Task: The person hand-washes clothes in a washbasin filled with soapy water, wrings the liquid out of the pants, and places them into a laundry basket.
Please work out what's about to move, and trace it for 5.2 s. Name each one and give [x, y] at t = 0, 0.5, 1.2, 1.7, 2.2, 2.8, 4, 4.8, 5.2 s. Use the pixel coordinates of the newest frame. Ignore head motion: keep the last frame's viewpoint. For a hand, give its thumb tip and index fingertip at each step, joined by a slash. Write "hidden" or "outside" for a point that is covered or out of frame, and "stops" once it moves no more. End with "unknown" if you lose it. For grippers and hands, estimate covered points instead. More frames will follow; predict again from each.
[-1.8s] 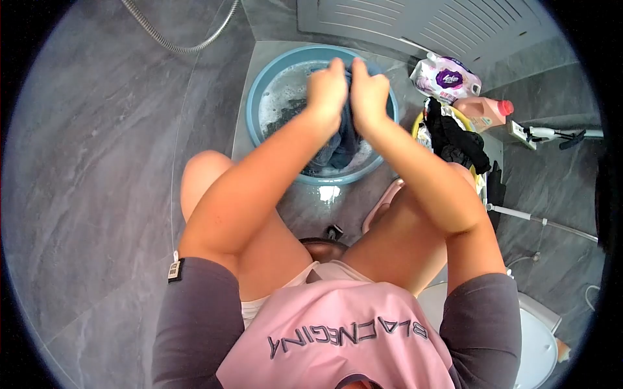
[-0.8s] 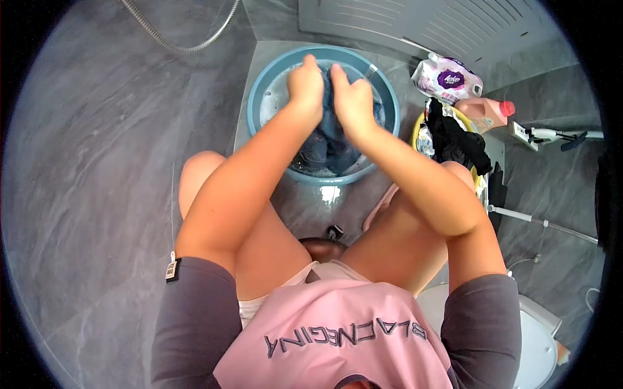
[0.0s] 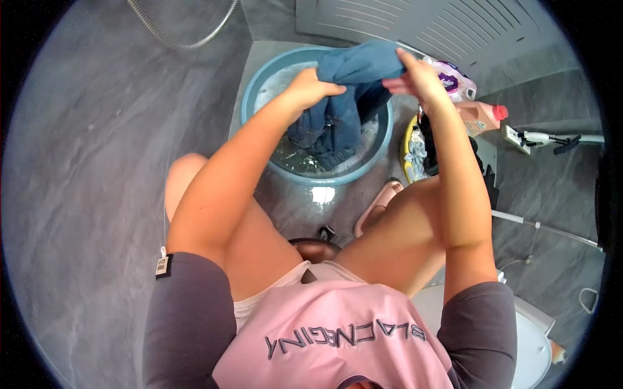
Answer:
blue jeans: [341, 102] [335, 109] [344, 128] [325, 115] [317, 109] [314, 107] [338, 120] [333, 111] [317, 97]
left hand: [345, 89]/[345, 79] [350, 73]/[352, 72] [352, 68]/[346, 78] [312, 67]/[324, 72] [298, 64]/[310, 69] [296, 61]/[310, 66] [337, 90]/[332, 93] [311, 71]/[327, 69] [284, 57]/[303, 51]
right hand: [400, 46]/[389, 63] [366, 77]/[368, 72] [363, 60]/[355, 70] [350, 69]/[340, 80] [343, 77]/[329, 89] [329, 94]/[317, 108] [345, 67]/[341, 77] [354, 72]/[341, 82] [336, 63]/[342, 72]

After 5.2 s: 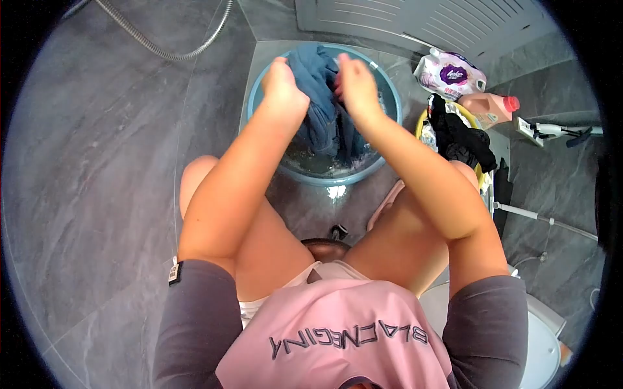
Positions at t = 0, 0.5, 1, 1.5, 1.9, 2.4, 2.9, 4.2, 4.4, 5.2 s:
blue jeans: [319, 97] [326, 103] [344, 103] [336, 133] [347, 125] [349, 119] [332, 125] [323, 116] [321, 115] [342, 87]
left hand: [282, 59]/[301, 50] [303, 56]/[307, 54] [329, 115]/[317, 87] [345, 96]/[340, 90] [327, 123]/[315, 102] [298, 117]/[302, 120] [284, 90]/[286, 99] [308, 104]/[298, 112] [300, 104]/[293, 110] [324, 33]/[332, 41]
right hand: [336, 61]/[343, 69] [340, 79]/[337, 79] [377, 59]/[364, 61] [340, 114]/[350, 76] [372, 86]/[367, 76] [401, 75]/[393, 63] [384, 101]/[379, 104] [344, 121]/[348, 122] [347, 106]/[354, 114] [389, 27]/[379, 33]

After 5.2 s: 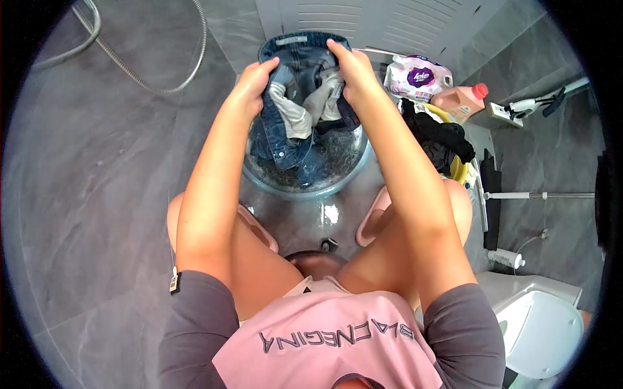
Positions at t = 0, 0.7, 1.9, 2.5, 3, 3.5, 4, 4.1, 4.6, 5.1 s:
blue jeans: [300, 102] [298, 133] [303, 136] [295, 96] [328, 66] [305, 84] [301, 95] [301, 98] [318, 66] [323, 85]
left hand: [278, 58]/[286, 64] [295, 141]/[288, 132] [280, 119]/[278, 114] [266, 74]/[264, 52] [327, 109]/[323, 93] [273, 59]/[261, 45] [290, 49]/[304, 25] [298, 58]/[322, 38] [320, 103]/[291, 21] [321, 131]/[298, 77]
right hand: [329, 42]/[324, 48] [319, 134]/[328, 127] [325, 113]/[328, 100] [296, 83]/[311, 63] [344, 56]/[359, 25] [375, 80]/[363, 85] [293, 123]/[322, 73] [285, 115]/[324, 58] [304, 65]/[314, 43] [345, 59]/[317, 50]

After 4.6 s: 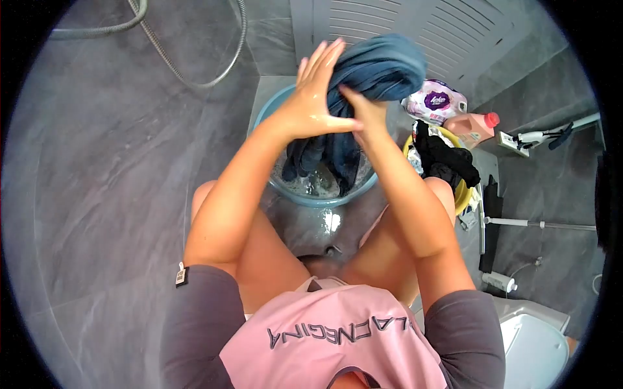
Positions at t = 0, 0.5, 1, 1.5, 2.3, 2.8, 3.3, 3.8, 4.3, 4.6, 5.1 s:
blue jeans: [355, 88] [356, 105] [346, 100] [308, 99] [318, 116] [317, 122] [340, 113] [336, 116] [335, 106] [326, 104] [324, 126]
left hand: [355, 123]/[342, 45] [349, 147]/[332, 93] [340, 127]/[325, 91] [286, 104]/[291, 85] [276, 97]/[288, 81] [305, 108]/[316, 102] [331, 117]/[325, 91] [339, 118]/[345, 105] [323, 132]/[336, 89] [323, 119]/[324, 71] [323, 129]/[352, 116]
right hand: [343, 85]/[354, 65] [379, 84]/[356, 72] [384, 73]/[358, 60] [408, 68]/[370, 76] [381, 144]/[383, 133] [376, 123]/[363, 132] [397, 84]/[395, 70] [393, 60]/[382, 50] [392, 55]/[374, 36] [383, 65]/[359, 63] [383, 111]/[373, 112]

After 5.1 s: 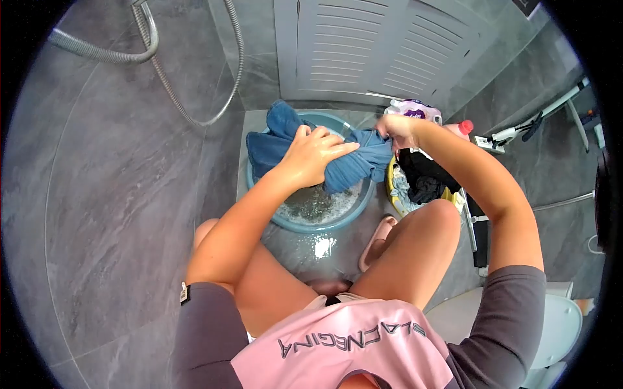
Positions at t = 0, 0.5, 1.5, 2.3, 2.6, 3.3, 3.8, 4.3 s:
blue jeans: [326, 158] [326, 150] [330, 152] [331, 143] [323, 116] [348, 118] [358, 102] [359, 104]
left hand: [329, 160]/[354, 147] [336, 156]/[354, 153] [336, 157]/[336, 128] [332, 157]/[336, 131] [328, 135]/[327, 111] [363, 134]/[348, 113] [367, 136]/[350, 88] [343, 164]/[333, 100]
right hand: [375, 139]/[365, 140] [346, 120]/[369, 126] [324, 104]/[332, 95] [319, 96]/[320, 73] [355, 154]/[367, 107] [320, 162]/[326, 135] [335, 148]/[338, 118] [348, 124]/[351, 100]

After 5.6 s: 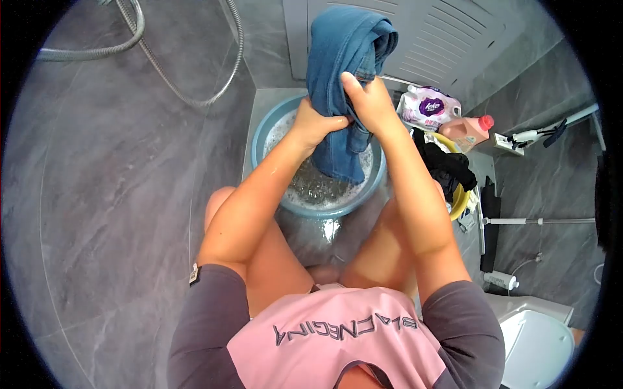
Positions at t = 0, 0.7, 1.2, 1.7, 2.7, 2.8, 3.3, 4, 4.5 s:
blue jeans: [341, 78] [333, 81] [332, 69] [327, 63] [335, 72] [335, 72] [334, 71] [324, 62] [340, 64]
left hand: [349, 119]/[345, 95] [350, 110]/[329, 79] [347, 101]/[323, 71] [350, 94]/[327, 69] [353, 111]/[330, 89] [354, 111]/[331, 89] [355, 110]/[325, 85] [352, 87]/[318, 65] [366, 103]/[340, 74]

